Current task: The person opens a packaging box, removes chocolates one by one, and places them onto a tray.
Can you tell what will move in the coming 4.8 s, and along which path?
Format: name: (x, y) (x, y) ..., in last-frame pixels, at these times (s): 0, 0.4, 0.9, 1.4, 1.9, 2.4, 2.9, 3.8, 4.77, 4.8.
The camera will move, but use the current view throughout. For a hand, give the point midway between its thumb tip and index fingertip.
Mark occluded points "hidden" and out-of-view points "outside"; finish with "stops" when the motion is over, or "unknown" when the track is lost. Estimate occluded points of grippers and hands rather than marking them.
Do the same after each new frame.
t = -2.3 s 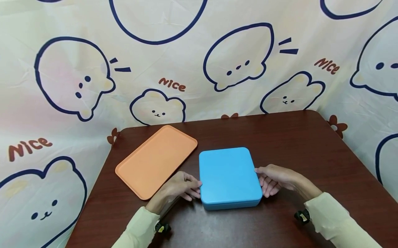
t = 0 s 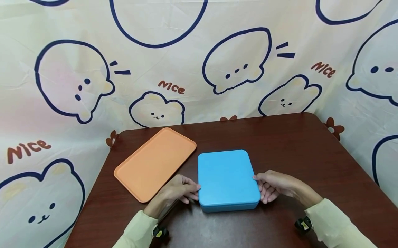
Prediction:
blue square tin lid: (228, 178) (228, 177) (228, 174) (228, 175) (228, 174) (228, 173) (228, 169) (232, 161) (230, 141) (230, 141)
left hand: (197, 188) (198, 189) (198, 189) (197, 189) (195, 181) (194, 174) (196, 171) (194, 161) (196, 152) (196, 152)
right hand: (253, 185) (253, 184) (253, 183) (253, 182) (253, 180) (250, 177) (251, 166) (254, 149) (259, 141) (259, 140)

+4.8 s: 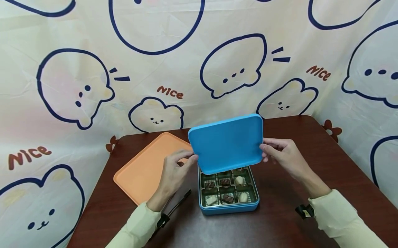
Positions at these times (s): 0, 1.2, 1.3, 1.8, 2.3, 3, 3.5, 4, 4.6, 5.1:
blue square tin lid: (228, 144) (226, 152) (228, 153) (230, 155) (242, 141) (257, 129) (265, 131) (270, 135) (271, 140) (271, 141)
dark metal tongs: (170, 211) (170, 211) (170, 211) (170, 211) (170, 211) (170, 211) (170, 211) (167, 202) stops
left hand: (194, 155) (194, 158) (194, 159) (196, 160) (189, 167) (182, 184) (176, 195) (171, 202) (166, 208) (166, 208)
right hand: (256, 143) (252, 147) (252, 147) (254, 145) (266, 137) (280, 129) (286, 132) (290, 137) (288, 141) (289, 141)

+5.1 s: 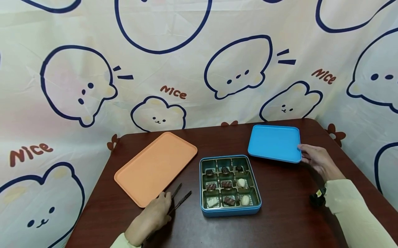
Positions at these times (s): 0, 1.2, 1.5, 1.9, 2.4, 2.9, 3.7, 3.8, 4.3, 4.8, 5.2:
dark metal tongs: (173, 206) (171, 202) (169, 197) (168, 191) (173, 182) (177, 178) (182, 171) (183, 171) (188, 170) (188, 168) (189, 167)
left hand: (167, 208) (165, 205) (167, 199) (171, 188) (174, 178) (176, 178) (181, 173) (181, 172) (185, 172) (186, 171) (187, 169)
right hand: (292, 144) (296, 150) (296, 153) (296, 150) (270, 156) (250, 169) (247, 172) stops

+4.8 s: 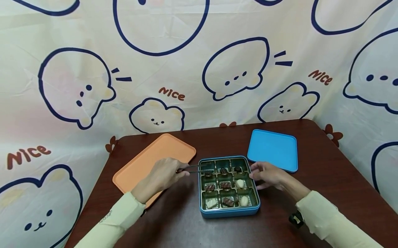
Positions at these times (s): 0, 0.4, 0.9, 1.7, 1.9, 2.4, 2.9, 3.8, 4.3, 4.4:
dark metal tongs: (186, 168) (187, 167) (189, 165) (192, 163) (194, 163) (197, 163) (199, 164) (196, 162) (192, 154) (191, 152)
small dark chocolate: (208, 174) (208, 174) (208, 174) (208, 174) (208, 174) (208, 174) (208, 174) (208, 171) (208, 162) (207, 159)
left hand: (185, 172) (186, 170) (186, 171) (188, 171) (187, 171) (189, 167) (190, 165) (188, 164) (188, 159) (187, 158)

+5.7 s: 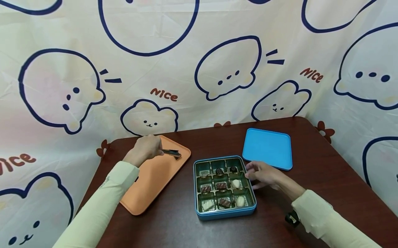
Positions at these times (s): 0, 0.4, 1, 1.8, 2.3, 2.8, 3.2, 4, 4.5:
dark metal tongs: (164, 151) (164, 152) (163, 151) (179, 146) (192, 154) (200, 159) (202, 160) (205, 161) (206, 162)
left hand: (158, 155) (158, 156) (158, 154) (176, 151) (191, 159) (196, 164) (199, 164) (201, 165) (202, 165)

